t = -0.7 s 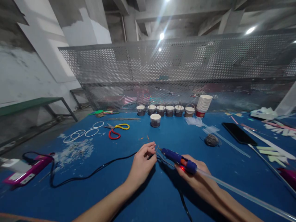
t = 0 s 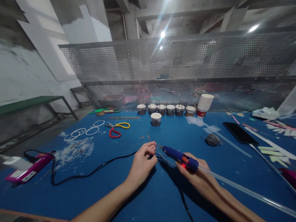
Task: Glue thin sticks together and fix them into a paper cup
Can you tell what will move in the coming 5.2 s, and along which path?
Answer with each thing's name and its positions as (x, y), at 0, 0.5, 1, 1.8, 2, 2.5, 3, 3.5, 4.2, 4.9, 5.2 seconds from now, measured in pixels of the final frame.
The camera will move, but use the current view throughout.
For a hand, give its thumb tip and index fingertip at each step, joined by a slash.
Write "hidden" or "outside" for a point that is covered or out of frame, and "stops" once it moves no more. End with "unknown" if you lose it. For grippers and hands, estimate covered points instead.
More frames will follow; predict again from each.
blue hot glue gun: (181, 158) (180, 160) (180, 160) (178, 163) (178, 164) (177, 164) (180, 162) (180, 158) (192, 140) (195, 144) (195, 144)
thin stick: (156, 150) (156, 150) (156, 150) (156, 151) (156, 151) (155, 151) (155, 151) (155, 152) (146, 161) (150, 169) (150, 167)
left hand: (158, 156)/(154, 156) (158, 156)/(154, 156) (157, 157)/(154, 156) (157, 156)/(154, 156) (157, 157)/(154, 156) (156, 158)/(154, 156) (156, 158)/(155, 156) (157, 157)/(155, 157) (153, 154)/(150, 154) (159, 165)/(155, 161) (158, 161)/(154, 159)
right hand: (177, 162)/(176, 164) (176, 162)/(176, 164) (176, 165)/(176, 167) (175, 168)/(173, 168) (175, 169)/(173, 169) (177, 169)/(174, 168) (178, 166)/(175, 165) (178, 162)/(177, 163) (192, 146)/(196, 150) (159, 152)/(157, 149) (160, 154)/(160, 154)

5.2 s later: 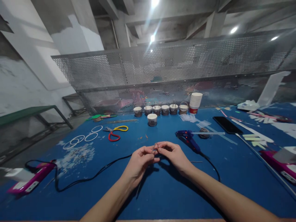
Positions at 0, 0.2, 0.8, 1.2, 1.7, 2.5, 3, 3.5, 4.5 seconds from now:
thin stick: (149, 162) (148, 159) (147, 156) (147, 156) stops
left hand: (156, 155)/(152, 155) (154, 153)/(151, 152) (153, 151)/(148, 154) (153, 150)/(150, 155) (153, 150)/(149, 154) (154, 151)/(149, 153) (151, 148)/(151, 153) (151, 148)/(146, 154) (151, 148)/(148, 154)
right hand: (157, 149)/(158, 150) (158, 148)/(158, 149) (158, 149)/(159, 151) (158, 149)/(159, 151) (158, 149)/(159, 152) (156, 150)/(158, 154) (156, 151)/(158, 155) stops

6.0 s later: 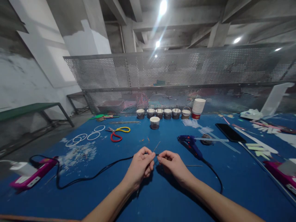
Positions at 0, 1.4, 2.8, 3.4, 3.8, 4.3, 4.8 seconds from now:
thin stick: (149, 160) (148, 159) (149, 157) (156, 158) (159, 157) (153, 153) (151, 148)
left hand: (156, 151)/(152, 157) (153, 150)/(154, 156) (154, 151)/(155, 153) (156, 158)/(161, 158) (160, 160)/(163, 159) (153, 154)/(155, 157) (151, 150)/(152, 155)
right hand: (156, 157)/(159, 161) (156, 157)/(159, 161) (157, 160)/(155, 160) (158, 155)/(159, 158) (163, 151)/(164, 155) (175, 153)/(177, 158) (186, 142)/(189, 147)

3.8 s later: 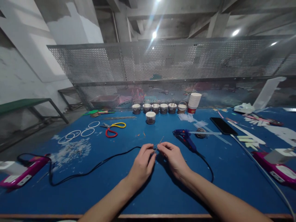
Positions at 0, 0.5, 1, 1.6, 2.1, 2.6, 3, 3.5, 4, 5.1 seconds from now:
blue hot glue gun: (185, 136) (185, 136) (185, 134) (175, 147) (172, 151) (174, 148) (173, 148) (172, 149) (170, 152) (169, 152)
thin stick: (154, 152) (148, 147) (146, 143) (151, 143) stops
left hand: (154, 155)/(158, 153) (148, 149)/(150, 151) (146, 145)/(147, 150) (151, 145)/(152, 149) (151, 147)/(152, 149) (151, 148)/(152, 150) stops
right hand: (157, 146)/(159, 149) (170, 147)/(172, 152) (181, 136)/(184, 141) (171, 153)/(171, 156) (168, 155)/(170, 160) (170, 154)/(170, 157) (170, 153)/(170, 156) (169, 154)/(170, 157) (167, 157)/(168, 162) (167, 157)/(167, 161)

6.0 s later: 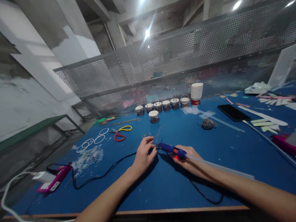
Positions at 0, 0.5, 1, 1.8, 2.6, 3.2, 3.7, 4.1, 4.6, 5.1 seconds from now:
blue hot glue gun: (173, 150) (177, 142) (179, 139) (183, 135) stops
thin stick: (155, 143) (155, 143) (152, 143) (154, 146) (155, 146) (149, 147) stops
left hand: (155, 147)/(158, 150) (155, 147)/(157, 150) (152, 146)/(154, 150) (154, 152)/(156, 157) (155, 147)/(158, 149) (152, 144)/(149, 149) (150, 143)/(152, 149) (153, 146)/(149, 151) (152, 144)/(155, 150) (151, 144)/(149, 150)
right hand: (173, 155)/(174, 158) (175, 146)/(178, 150) unknown

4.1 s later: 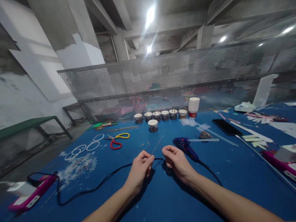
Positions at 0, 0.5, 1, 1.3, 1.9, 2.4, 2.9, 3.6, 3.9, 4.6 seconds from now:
left hand: (155, 155)/(150, 161) (154, 154)/(156, 160) (153, 153)/(150, 160) (154, 154)/(155, 160) (156, 155)/(153, 161) (156, 156)/(153, 159) (154, 154)/(155, 160) (155, 155)/(155, 160) (156, 156)/(152, 161) (155, 155)/(156, 160)
right hand: (162, 149)/(163, 152) (162, 149)/(164, 153) (161, 150)/(163, 155) (160, 152)/(162, 156) (160, 153)/(161, 157) (159, 153)/(162, 157) (159, 154)/(161, 158) stops

